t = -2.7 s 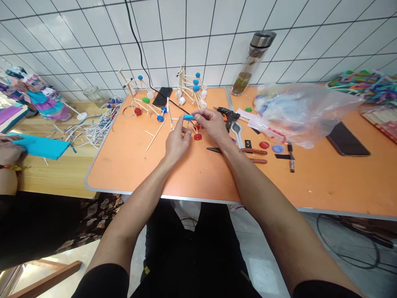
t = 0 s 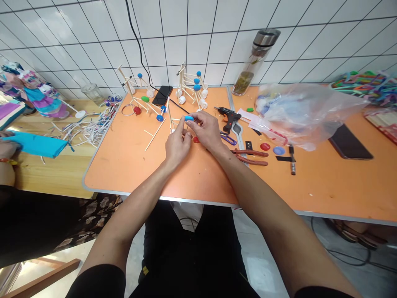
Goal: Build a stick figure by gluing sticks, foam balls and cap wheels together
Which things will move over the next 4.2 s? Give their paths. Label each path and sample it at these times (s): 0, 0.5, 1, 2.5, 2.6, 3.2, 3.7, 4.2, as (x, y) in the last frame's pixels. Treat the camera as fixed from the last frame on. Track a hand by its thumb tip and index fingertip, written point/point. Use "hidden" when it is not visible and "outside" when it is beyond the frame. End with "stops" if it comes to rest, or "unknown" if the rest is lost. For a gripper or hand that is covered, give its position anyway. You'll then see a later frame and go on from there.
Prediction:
left hand: (188, 134)/(186, 114) (189, 133)/(186, 114) (189, 132)/(185, 112) (187, 130)/(181, 112) (186, 130)/(181, 112) (187, 131)/(185, 112) (188, 130)/(187, 113) (172, 124)/(174, 123)
right hand: (186, 120)/(185, 121) (186, 120)/(185, 121) (186, 123)/(184, 120) (194, 115)/(193, 111) (193, 113)/(194, 115) (187, 112)/(193, 119) (186, 113)/(193, 119) (194, 106)/(196, 116)

